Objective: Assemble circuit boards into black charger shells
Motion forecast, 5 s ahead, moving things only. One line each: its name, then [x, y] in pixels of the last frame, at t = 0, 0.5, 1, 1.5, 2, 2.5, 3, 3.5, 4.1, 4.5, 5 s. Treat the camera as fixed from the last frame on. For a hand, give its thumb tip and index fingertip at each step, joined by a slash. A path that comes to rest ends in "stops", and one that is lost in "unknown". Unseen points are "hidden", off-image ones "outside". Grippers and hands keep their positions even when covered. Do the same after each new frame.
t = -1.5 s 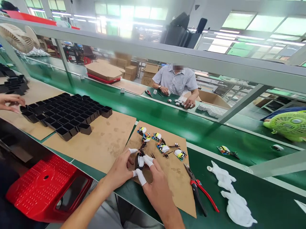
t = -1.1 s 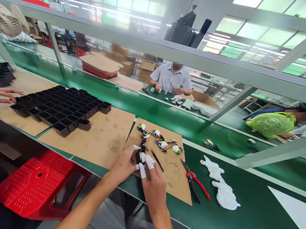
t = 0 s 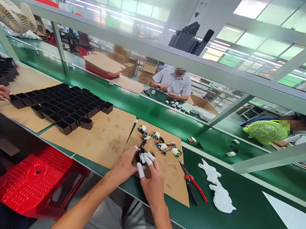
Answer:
black charger shell with circuit board inside: [141, 157] [140, 160] [140, 160] [140, 160] [141, 164] [145, 162] [146, 162] [144, 163] [145, 162] [146, 164] [161, 168]
left hand: [135, 166]/[137, 159] [138, 168]/[138, 160] [134, 168]/[137, 161] [135, 167]/[136, 161] [137, 172]/[137, 165] [138, 173]/[133, 160] [137, 172]/[135, 162] [133, 167]/[134, 161] stops
right hand: [143, 164]/[143, 155] [146, 158]/[141, 156] [144, 163]/[141, 157] [142, 164]/[140, 163] [144, 171]/[139, 164] [151, 169]/[147, 161] [149, 170]/[146, 161] [147, 170]/[144, 160] [149, 170]/[145, 161] [147, 171]/[145, 165] [164, 170]/[157, 164]

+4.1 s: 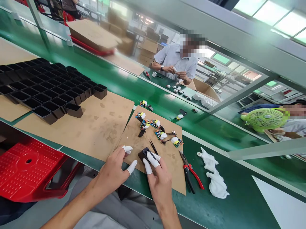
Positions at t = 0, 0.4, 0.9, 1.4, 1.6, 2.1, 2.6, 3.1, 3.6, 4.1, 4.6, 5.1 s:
black charger shell with circuit board inside: [144, 155] [145, 155] [163, 160] [150, 157] [149, 161] [150, 155] [146, 143] [149, 144] [149, 137] [148, 134] [149, 132] [161, 100]
green circuit board with black plug cap: [179, 117] [179, 117] [179, 117] [179, 117] [179, 117] [179, 117] [179, 117] [179, 117] [179, 117] [179, 117] [179, 117] [126, 79]
left hand: [131, 160]/[132, 153] [132, 160]/[132, 153] [132, 161]/[132, 153] [129, 163]/[132, 153] [135, 167]/[139, 149] [147, 161]/[143, 150] [146, 147]/[142, 139] [146, 147]/[146, 141] [146, 142]/[145, 135] [147, 138]/[144, 132] [149, 136]/[144, 132] [132, 84]/[128, 81]
right hand: [148, 163]/[144, 154] [147, 164]/[144, 158] [165, 163]/[158, 156] [150, 165]/[147, 157] [146, 166]/[153, 155] [152, 163]/[156, 160] [148, 144]/[146, 135] [155, 138]/[150, 142] [161, 138]/[157, 141] [153, 139]/[153, 132] [152, 139]/[152, 131] [161, 100]/[163, 98]

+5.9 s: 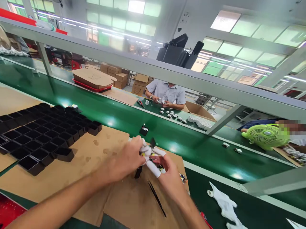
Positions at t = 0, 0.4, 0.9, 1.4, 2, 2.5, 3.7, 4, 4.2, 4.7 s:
black charger shell: [64, 155] [64, 155] [66, 151] [139, 173] [141, 195] [145, 194] stops
green circuit board with black plug cap: [148, 151] [138, 191] [131, 201] [147, 186] [161, 172] [168, 174] [159, 179] [158, 178] stops
left hand: [141, 152]/[142, 150] [134, 189]/[137, 182] [71, 154]/[68, 151] [139, 183]/[139, 172] [139, 203]/[145, 186] [141, 205]/[147, 186] [146, 208]/[151, 185] [145, 204]/[151, 184] stops
right hand: [147, 161]/[150, 150] [135, 186]/[143, 171] [138, 192]/[146, 175] unknown

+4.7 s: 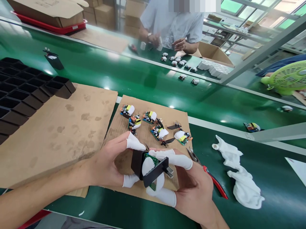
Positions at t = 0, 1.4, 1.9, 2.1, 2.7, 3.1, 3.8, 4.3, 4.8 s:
green circuit board with black plug cap: [154, 172] [154, 170] [154, 170] [153, 168] [175, 163] [162, 172] [155, 174] [153, 174] [151, 172]
left hand: [141, 174]/[148, 154] [142, 177]/[148, 155] [142, 177]/[148, 153] [141, 176]/[148, 154] [139, 176]/[147, 156] [142, 179]/[149, 157] stops
right hand: [145, 193]/[155, 156] [147, 190]/[161, 157] [146, 191]/[157, 155] [145, 188]/[154, 153] [177, 175]/[167, 143] [156, 207]/[164, 155] [152, 191]/[161, 158] [149, 190]/[158, 160] [146, 186]/[151, 157]

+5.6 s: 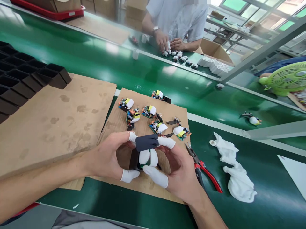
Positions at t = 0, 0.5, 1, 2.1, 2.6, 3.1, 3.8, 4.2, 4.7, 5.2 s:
black charger shell: [135, 160] [136, 163] [138, 156] [133, 159] [133, 157] [134, 156] [137, 159] [136, 155] [138, 157] [138, 154]
green circuit board with black plug cap: [147, 156] [147, 159] [181, 163] [148, 165] [146, 164] [144, 164] [143, 157] [144, 155] [141, 156] [141, 153]
left hand: [137, 171]/[137, 155] [139, 176]/[145, 157] [135, 167]/[141, 148] [138, 171]/[144, 151] [135, 168]/[144, 151] [134, 168]/[143, 150] [135, 167]/[141, 151] [135, 162]/[135, 152] [135, 163]/[138, 147] [135, 162]/[138, 146]
right hand: [139, 170]/[147, 140] [141, 173]/[147, 144] [164, 177]/[188, 141] [140, 182]/[151, 150] [141, 178]/[146, 150] [138, 176]/[144, 150] [137, 154]/[144, 134] [140, 157]/[137, 138] [144, 155]/[139, 140] [147, 156]/[146, 139]

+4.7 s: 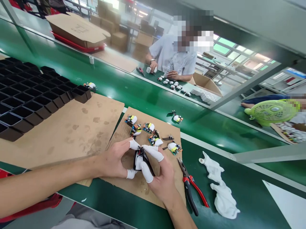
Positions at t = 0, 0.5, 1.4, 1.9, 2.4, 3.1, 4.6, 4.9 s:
black charger shell: [139, 161] [138, 159] [130, 166] [139, 182] [132, 189] [119, 174] [112, 180] [112, 183]
green circuit board with black plug cap: [141, 160] [141, 159] [141, 162] [143, 162] [134, 168] [122, 158] [106, 161] [104, 161]
black tweezers: [150, 168] [150, 168] [150, 168] [150, 168] [150, 168] [149, 170] [132, 209] [128, 208]
left hand: [135, 167]/[139, 153] [135, 167]/[139, 153] [127, 170]/[135, 153] [119, 196]/[119, 171] [130, 206]/[128, 179] [120, 181]/[117, 166] [118, 189]/[107, 178] [116, 192]/[104, 179]
right hand: [143, 160]/[141, 147] [145, 162]/[145, 148] [124, 187]/[144, 167] [137, 192]/[138, 173] [131, 199]/[132, 184] [148, 168]/[145, 167] [130, 199]/[127, 216] [125, 198]/[116, 205]

